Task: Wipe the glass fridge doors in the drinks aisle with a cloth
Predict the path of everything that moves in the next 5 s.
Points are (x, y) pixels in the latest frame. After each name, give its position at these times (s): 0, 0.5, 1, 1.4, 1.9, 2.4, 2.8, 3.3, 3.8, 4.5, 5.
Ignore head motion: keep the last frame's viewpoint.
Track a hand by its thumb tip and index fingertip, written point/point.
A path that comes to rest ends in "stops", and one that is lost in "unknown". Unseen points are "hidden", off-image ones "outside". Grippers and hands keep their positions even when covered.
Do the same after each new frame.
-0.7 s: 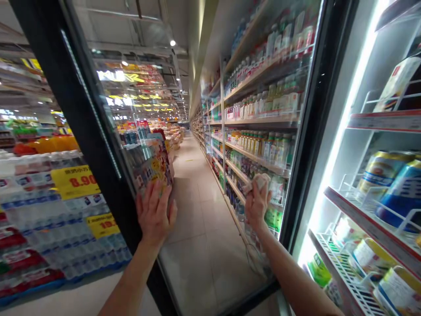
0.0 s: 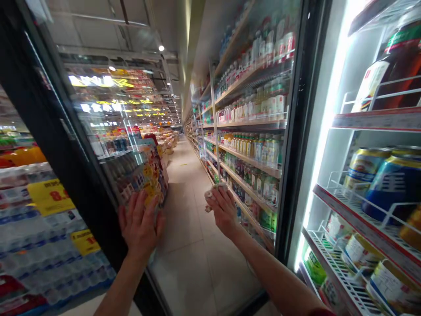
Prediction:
crumpled off-white cloth: (214, 196) (233, 178) (254, 156) (245, 154) (262, 136) (218, 137) (159, 121) (85, 151) (164, 92) (223, 102) (235, 108)
black-framed glass fridge door: (201, 167) (201, 166) (201, 167) (200, 164) (202, 163) (200, 167) (201, 168) (198, 159) (196, 149) (185, 145) (192, 145)
left hand: (162, 211)/(157, 197) (161, 210)/(157, 196) (160, 210)/(156, 197) (159, 211)/(157, 198) (159, 211)/(156, 198) (158, 210)/(155, 197) (144, 221)/(130, 207) (140, 240)/(120, 225) (150, 222)/(141, 208) (155, 167)/(143, 142) (162, 155)/(154, 128)
right hand: (219, 204)/(209, 196) (233, 187)/(226, 174) (251, 165)/(250, 148) (244, 161)/(240, 146) (254, 148)/(258, 129) (218, 152)/(212, 134) (164, 144)/(145, 126) (103, 159)/(60, 153) (176, 110)/(150, 89) (229, 120)/(217, 99) (244, 121)/(232, 103)

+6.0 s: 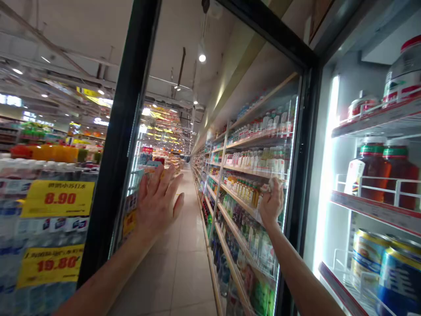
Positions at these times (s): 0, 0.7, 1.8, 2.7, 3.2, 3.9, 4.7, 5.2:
crumpled off-white cloth: (273, 185) (259, 186) (220, 185) (193, 139) (191, 153) (180, 162) (227, 187) (218, 163)
black-framed glass fridge door: (207, 195) (208, 195) (213, 193) (216, 200) (216, 192) (213, 191) (209, 202) (203, 208)
left hand: (181, 193)/(183, 174) (181, 192)/(183, 175) (215, 190)/(220, 174) (196, 165)/(205, 150) (191, 175)/(201, 162) (179, 187)/(190, 174) (224, 192)/(232, 186) (219, 178)/(221, 164)
right hand: (266, 195)/(273, 180) (256, 197)/(254, 183) (237, 191)/(246, 174) (236, 191)/(239, 176) (235, 190)/(237, 175) (236, 191)/(237, 176) (240, 193)/(241, 178) (240, 195)/(239, 178)

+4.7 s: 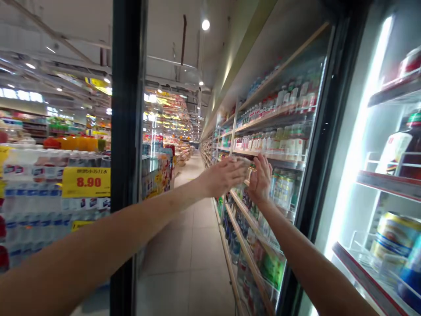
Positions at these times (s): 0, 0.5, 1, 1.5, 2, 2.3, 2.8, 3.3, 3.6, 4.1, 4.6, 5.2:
crumpled off-white cloth: (239, 168) (230, 142) (179, 152) (189, 196) (201, 197) (209, 198) (197, 176) (219, 204) (235, 188) (243, 144) (234, 145) (179, 184)
black-framed glass fridge door: (220, 183) (214, 189) (216, 186) (216, 188) (215, 188) (217, 186) (221, 186) (224, 189) (226, 184) (220, 184) (221, 182) (224, 184)
left hand: (237, 173)/(245, 167) (231, 157)/(233, 143) (188, 175)/(190, 161) (186, 209)/(195, 199) unknown
right hand: (253, 174)/(254, 158) (253, 176)/(252, 159) (248, 173)/(249, 157) (246, 172)/(246, 156) (245, 173)/(246, 157) (245, 172)/(245, 157) (246, 174)/(246, 158) (248, 175)/(246, 160) (255, 175)/(256, 160) (265, 174)/(271, 160) stops

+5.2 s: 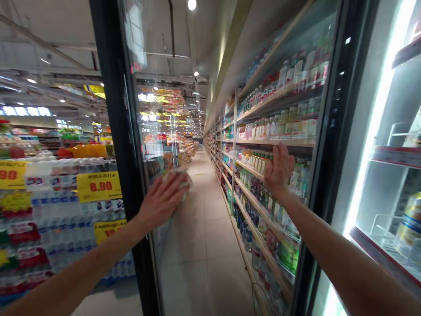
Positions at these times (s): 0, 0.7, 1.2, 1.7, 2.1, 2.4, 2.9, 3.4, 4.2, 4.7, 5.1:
crumpled off-white cloth: (180, 180) (210, 163) (242, 161) (237, 175) (229, 156) (229, 142) (247, 132) (263, 145) (249, 167) (262, 174) (254, 184)
black-framed glass fridge door: (227, 176) (226, 175) (224, 174) (223, 175) (222, 174) (223, 174) (218, 170) (217, 171) (216, 170) hidden hidden
left hand: (181, 202)/(189, 193) (213, 189)/(223, 180) (237, 176)/(249, 169) (231, 181)/(243, 175) (222, 170)/(235, 161) (228, 155)/(233, 129) (214, 166)/(209, 136) (215, 174)/(214, 150) (215, 179)/(216, 158) unknown
right hand: (269, 162)/(274, 145) (271, 162)/(276, 145) (271, 162)/(276, 145) (271, 162)/(277, 145) (272, 162)/(277, 146) (256, 161)/(258, 141) (247, 146)/(244, 134) (261, 156)/(260, 142) (258, 178)/(254, 166) (264, 184)/(261, 173) (260, 192)/(256, 181)

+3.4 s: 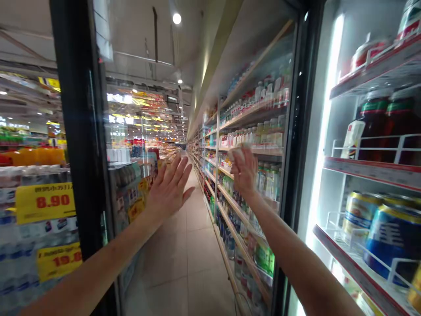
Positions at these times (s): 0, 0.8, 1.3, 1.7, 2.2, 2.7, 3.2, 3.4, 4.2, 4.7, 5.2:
crumpled off-white cloth: (239, 155) (227, 175) (239, 182) (232, 191) (246, 192) (282, 161) (270, 140) (214, 156) (226, 176) (266, 174) (269, 176)
black-framed glass fridge door: (195, 180) (194, 179) hidden hidden hidden (195, 179) (193, 179) (193, 182) (194, 191) stops
right hand: (237, 165)/(236, 152) (235, 185)/(231, 175) (241, 191)/(238, 181) (237, 199)/(234, 189) (244, 202)/(241, 191) (270, 165)/(274, 153) (255, 152)/(256, 137) (224, 167)/(216, 157) (235, 186)/(228, 176) (251, 189)/(250, 177) (257, 188)/(259, 175)

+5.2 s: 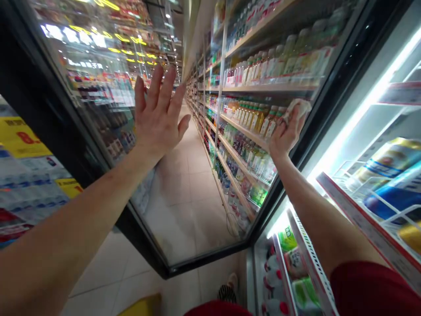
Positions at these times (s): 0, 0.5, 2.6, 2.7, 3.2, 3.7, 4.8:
crumpled off-white cloth: (297, 111) (264, 124) hidden hidden hidden hidden hidden
right hand: (275, 128)/(282, 110) (257, 142)/(258, 125) unknown

